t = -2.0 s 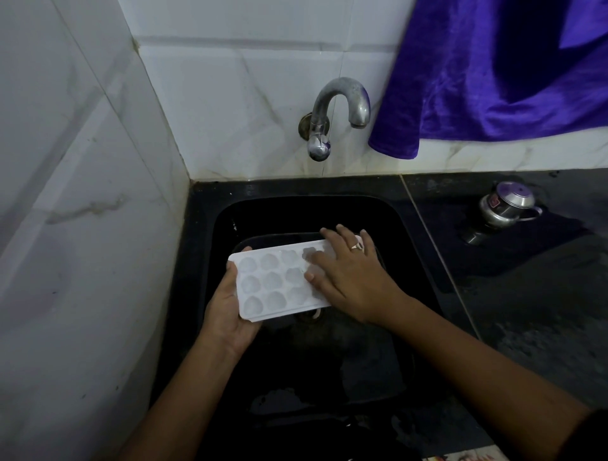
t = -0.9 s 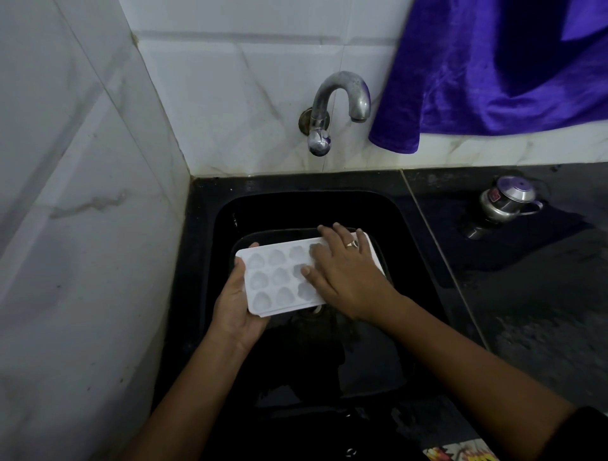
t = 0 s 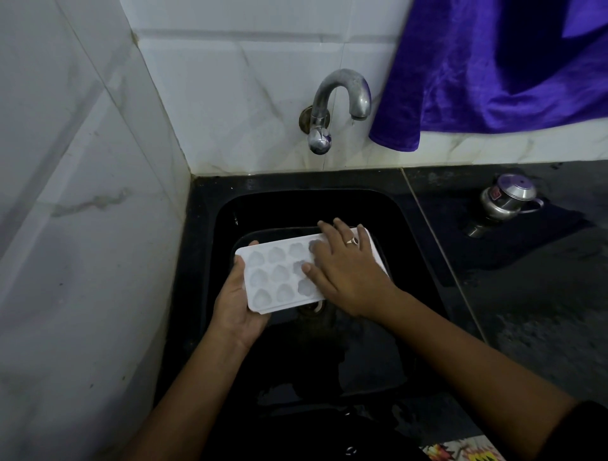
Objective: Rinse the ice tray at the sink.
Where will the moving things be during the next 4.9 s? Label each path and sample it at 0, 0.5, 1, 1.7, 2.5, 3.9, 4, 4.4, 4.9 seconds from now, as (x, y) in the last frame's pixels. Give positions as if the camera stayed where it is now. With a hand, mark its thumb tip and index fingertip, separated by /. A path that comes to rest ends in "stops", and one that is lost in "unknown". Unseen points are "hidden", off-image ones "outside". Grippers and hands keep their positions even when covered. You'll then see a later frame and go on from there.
right hand: (311, 260)/(314, 248) (315, 251)/(320, 246) (312, 255)/(311, 245) (315, 251)/(319, 245) (312, 261)/(312, 250) (290, 263)/(296, 253) (292, 265)/(292, 252) (294, 258)/(297, 250) (290, 266)/(293, 254)

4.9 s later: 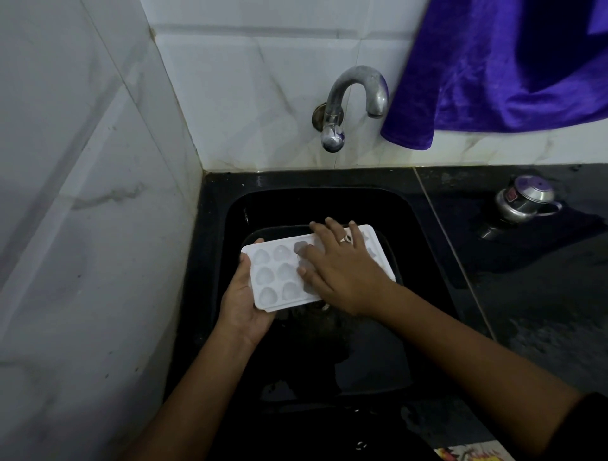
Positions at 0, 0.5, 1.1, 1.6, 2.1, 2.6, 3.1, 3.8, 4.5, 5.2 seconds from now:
white plastic ice tray: (317, 268) (327, 266) (330, 268) (322, 268) (322, 267) (332, 271) (326, 273) (322, 273) (332, 274) (320, 271)
right hand: (301, 264)/(304, 252) (297, 259)/(304, 249) (302, 260)/(308, 250) (308, 257)/(308, 249) (293, 264)/(293, 252) (288, 267)/(292, 259) stops

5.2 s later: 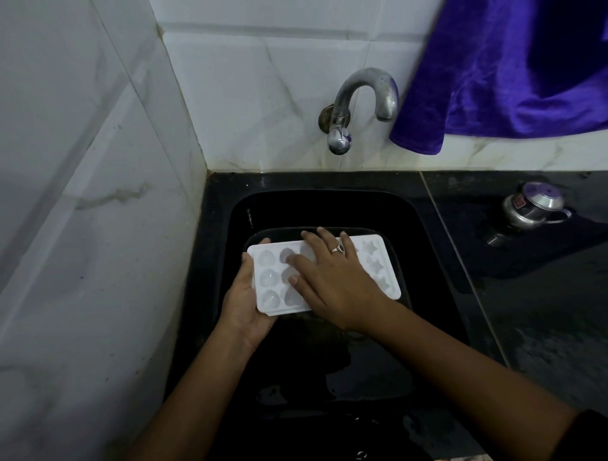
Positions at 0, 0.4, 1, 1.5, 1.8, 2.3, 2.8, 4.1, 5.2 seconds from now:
white plastic ice tray: (324, 275) (334, 280) (340, 281) (340, 282) (335, 277) (344, 283) (340, 283) (333, 282) (332, 279)
left hand: (250, 254)/(276, 243) (257, 257)/(283, 246) (261, 259)/(298, 252) (261, 260)/(296, 256) (257, 257)/(291, 252) (264, 260)/(299, 257) (261, 259)/(294, 255) (260, 263)/(296, 261) (255, 260)/(289, 257)
right hand: (293, 272)/(293, 260) (295, 266)/(297, 263) (280, 276)/(281, 265) (279, 276)/(283, 266) (284, 276)/(281, 263) (282, 272)/(287, 266) (283, 271)/(285, 266) (277, 279)/(279, 271) (278, 293)/(276, 284)

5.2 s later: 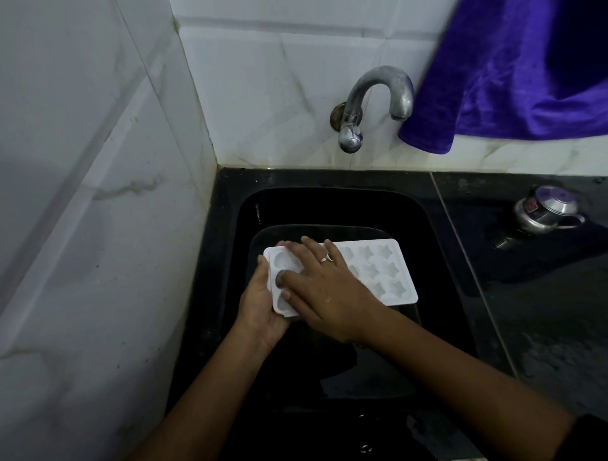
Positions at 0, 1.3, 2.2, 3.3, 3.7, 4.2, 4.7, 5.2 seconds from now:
white plastic ice tray: (339, 277) (333, 277) (333, 277) (329, 273) (326, 273) (324, 272) (331, 273) (332, 274)
left hand: (263, 256)/(297, 254) (260, 257)/(290, 252) (256, 257)/(288, 253) (255, 254)/(281, 245) (252, 254)/(279, 243) (252, 253)/(277, 242) (255, 255)/(281, 245) (257, 255)/(283, 245)
right hand: (286, 288)/(284, 280) (282, 291)/(281, 283) (280, 288)/(280, 281) (295, 290)/(294, 277) (300, 283)/(296, 276) (293, 287)/(291, 278) (294, 285)/(298, 281) (297, 282)/(299, 281)

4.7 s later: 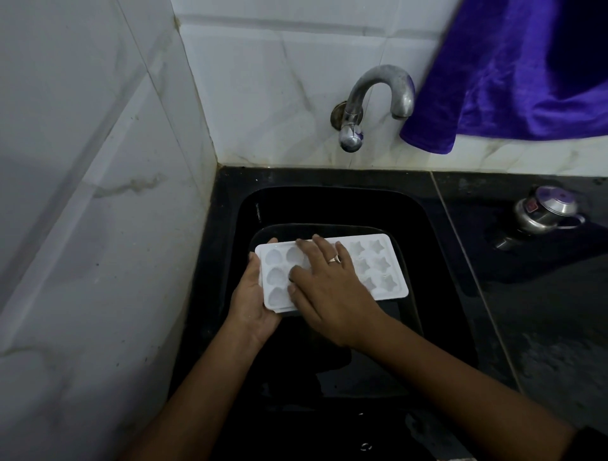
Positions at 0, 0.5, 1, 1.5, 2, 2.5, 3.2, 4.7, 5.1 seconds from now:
white plastic ice tray: (331, 272) (332, 274) (327, 271) (322, 270) (325, 267) (316, 266) (321, 263) stops
left hand: (254, 254)/(281, 244) (257, 253)/(283, 243) (252, 252)/(279, 241) (246, 252)/(271, 241) (250, 249)/(275, 239) (244, 250)/(268, 238) (247, 248)/(274, 238) (242, 248)/(268, 236) (242, 249)/(267, 237)
right hand: (293, 284)/(298, 280) (297, 281)/(299, 280) (298, 281)/(298, 276) (300, 288)/(293, 273) (314, 271)/(315, 266) (309, 278)/(307, 264) (308, 270)/(311, 263) (312, 270)/(309, 258) (311, 266)/(309, 256)

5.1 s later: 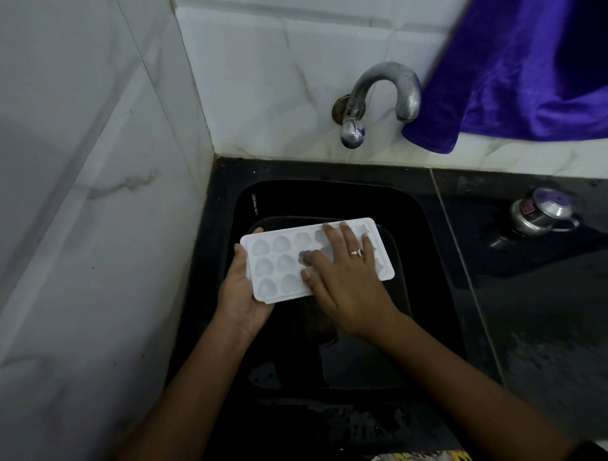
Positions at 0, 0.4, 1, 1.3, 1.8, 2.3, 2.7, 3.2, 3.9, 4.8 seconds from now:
white plastic ice tray: (316, 259) (315, 259) (326, 256) (323, 258) (327, 260) (325, 259) (312, 252) (330, 261) (324, 261) (321, 261)
left hand: (239, 246)/(265, 234) (239, 243)/(265, 231) (250, 241)/(276, 229) (248, 239)/(273, 227) (254, 241)/(279, 229) (253, 240)/(278, 230) (241, 236)/(267, 225) (255, 240)/(279, 232) (251, 239)/(276, 232) (249, 238)/(278, 230)
right hand: (309, 267)/(306, 255) (302, 280)/(304, 260) (314, 272)/(315, 254) (311, 275)/(312, 256) (322, 268)/(321, 256) (319, 276)/(319, 258) (340, 278)/(334, 251) (338, 268)/(340, 254) (334, 275)/(336, 258) (331, 273)/(333, 258)

